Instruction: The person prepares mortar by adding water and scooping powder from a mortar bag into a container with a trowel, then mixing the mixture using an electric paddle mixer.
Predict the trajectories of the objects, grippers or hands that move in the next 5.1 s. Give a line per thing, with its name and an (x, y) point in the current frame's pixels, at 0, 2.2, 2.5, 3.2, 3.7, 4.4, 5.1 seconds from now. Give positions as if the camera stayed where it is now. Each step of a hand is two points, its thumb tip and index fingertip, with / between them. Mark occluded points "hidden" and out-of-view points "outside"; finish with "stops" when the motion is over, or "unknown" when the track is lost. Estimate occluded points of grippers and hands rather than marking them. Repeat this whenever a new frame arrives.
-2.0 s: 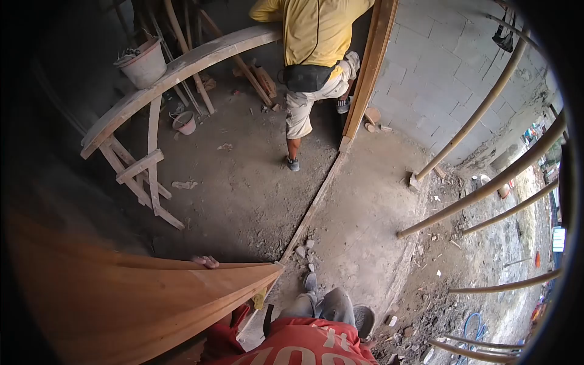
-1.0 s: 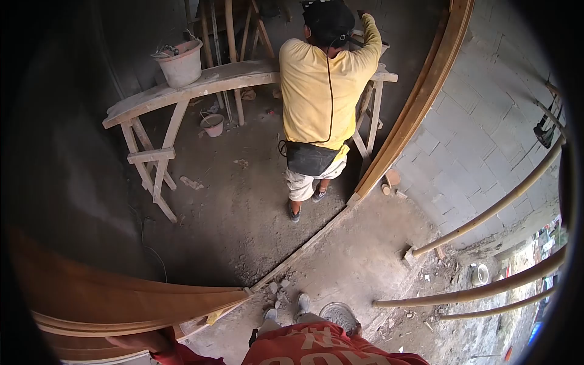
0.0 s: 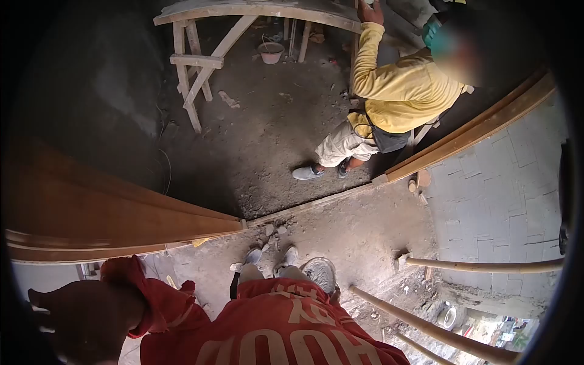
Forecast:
pale bucket of thick mortar: hidden (344, 268) (353, 241) (331, 163) (329, 158) stops

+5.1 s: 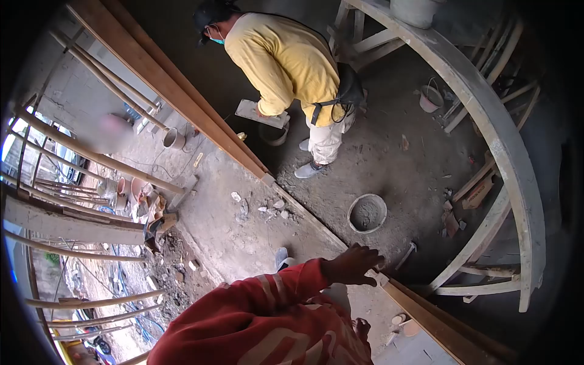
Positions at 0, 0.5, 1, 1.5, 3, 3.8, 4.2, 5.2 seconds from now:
pale bucket of thick mortar: (367, 214) (367, 214) (367, 208) (362, 195) (286, 210) hidden hidden hidden
left hand: (372, 285)/(377, 267) (326, 262)/(316, 246) (333, 272)/(320, 254) (340, 267)/(324, 251) (186, 269)/(187, 269) (127, 200)/(131, 199) (90, 132)/(89, 129) (99, 138)/(97, 140)
right hand: (357, 317)/(356, 316) (377, 260)/(377, 261) (344, 232)/(353, 225) (353, 205)/(361, 207) (247, 260)/(250, 255) (173, 164)/(177, 165) (186, 165)/(190, 167) (162, 116)/(163, 117)

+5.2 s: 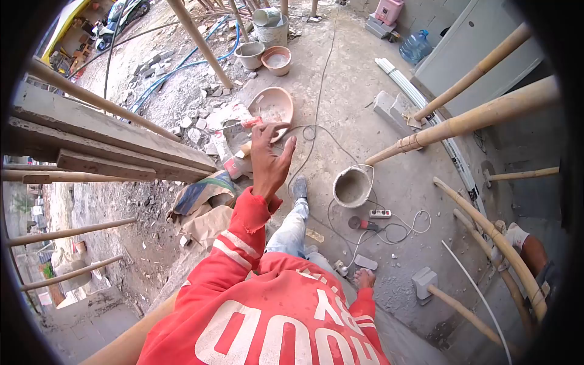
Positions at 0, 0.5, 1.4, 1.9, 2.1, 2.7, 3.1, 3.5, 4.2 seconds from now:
gray bucket with white handle: (352, 187) (352, 187) (351, 183) (362, 139) (360, 107) (317, 42) (304, 36) stops
orange bucket with wire handle: (276, 60) (276, 60) (276, 60) (276, 60) (276, 60) (276, 60) (279, 55) (297, 47) (331, 45)
left hand: (293, 146)/(286, 131) (250, 184)/(248, 183) (281, 128)/(279, 133) (287, 93)/(285, 95) (282, 68)/(278, 69) (283, 53)/(281, 52) (287, 42)/(284, 43) (304, 32)/(301, 33) (335, 22)/(333, 23)
right hand: (362, 268)/(360, 269) (359, 193)/(357, 196) (359, 175)/(362, 179) (363, 128)/(367, 133) (358, 101)/(363, 105) (322, 37)/(323, 36) (305, 29)/(304, 26) (320, 48)/(324, 50) (347, 44)/(347, 46)

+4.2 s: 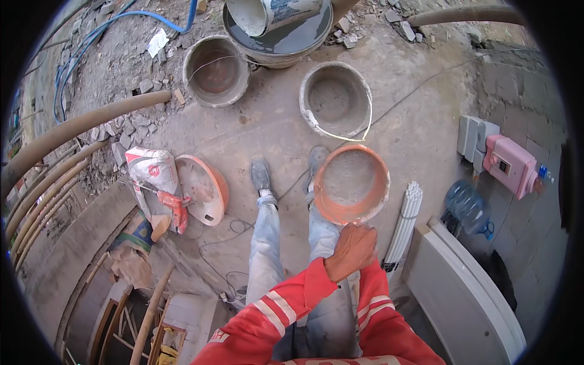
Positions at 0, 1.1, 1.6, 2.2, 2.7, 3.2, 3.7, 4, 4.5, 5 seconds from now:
gray bucket with white handle: (336, 100) (336, 100) (336, 100) (336, 100) (336, 100) (336, 100) (333, 102) (318, 112) (255, 139) (242, 141)
orange bucket with wire handle: (351, 184) (356, 165) (355, 159) (353, 156) (360, 154) (351, 166) (255, 164) (198, 141) (171, 129) (172, 121)
left hand: (372, 247)/(370, 241) (383, 200)/(376, 194) (373, 168)/(366, 171) (358, 145)/(354, 149) (334, 134)/(337, 135) (343, 194)/(345, 192) (230, 206)/(235, 199) (153, 165)/(159, 159) (144, 145)/(143, 138) (188, 209)/(184, 203)
right hand: (367, 227)/(363, 224) (377, 201)/(372, 198) (377, 184)/(373, 181) (370, 169)/(367, 167) (361, 164)/(358, 162) (361, 209)/(361, 206) (366, 110)/(357, 111) (329, 112)/(328, 113) (257, 145)/(260, 146) (233, 157)/(238, 157)

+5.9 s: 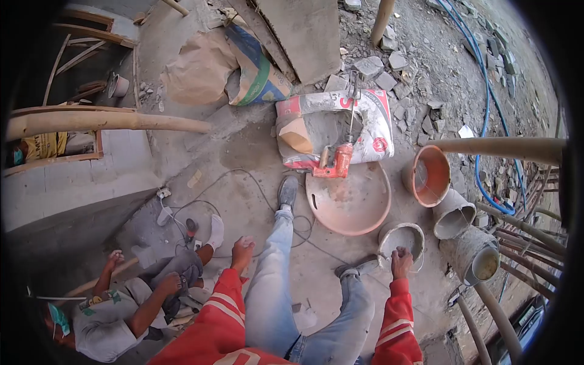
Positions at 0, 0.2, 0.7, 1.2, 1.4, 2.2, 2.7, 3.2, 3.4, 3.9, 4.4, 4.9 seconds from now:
trowel with wooden handle: (325, 151) (325, 151) (325, 151) (326, 132) (326, 138) (227, 75) (230, 91) (226, 84) (226, 85) (227, 84) (216, 80) (228, 77)
left hand: (252, 241)/(251, 236) (247, 188)/(249, 187) (235, 101)/(238, 107) (230, 98)/(232, 105) (230, 110)/(232, 117) (227, 91)/(223, 99) (228, 94)/(229, 94) (226, 94)/(227, 94) (226, 94)/(228, 96) (214, 97)/(219, 103) (214, 137)/(215, 142) (221, 155)/(222, 158)
right hand: (395, 249)/(396, 248) (341, 186)/(342, 184) (319, 150)/(328, 146) (317, 148)/(329, 143) (321, 153)/(332, 144) (228, 94)/(232, 83) (227, 100)/(233, 94) (224, 99)/(230, 92) (223, 98)/(230, 92) (224, 102)/(232, 96) (216, 102)/(222, 96) (225, 94)/(233, 85)

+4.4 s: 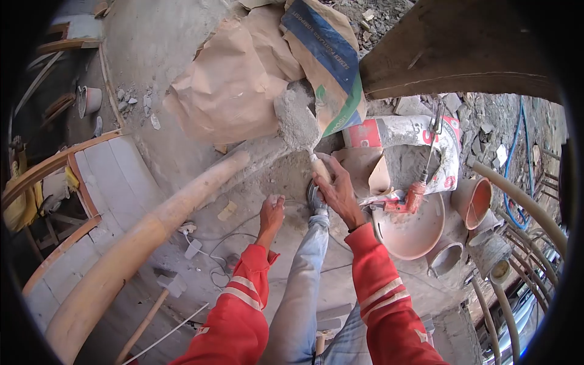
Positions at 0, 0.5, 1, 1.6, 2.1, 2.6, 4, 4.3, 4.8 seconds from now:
trowel with wooden handle: (298, 126) (310, 114) (298, 117) (300, 127) (311, 138) (431, 253) (434, 226) (405, 175) (386, 180)
left hand: (282, 196)/(279, 195) (305, 225)/(301, 224) (294, 149)/(287, 152) (286, 129)/(285, 130) (273, 190)/(273, 189) (297, 269)/(294, 263) (348, 297)/(344, 287) (340, 295)/(337, 285) (338, 294)/(335, 283)
right hand: (314, 177)/(316, 159) (311, 146)/(319, 129) (313, 159)/(314, 137) (318, 154)/(318, 142) (330, 188)/(329, 168) (421, 293)/(424, 277) (425, 256)/(432, 250) (398, 197)/(404, 194) (380, 201)/(383, 194)

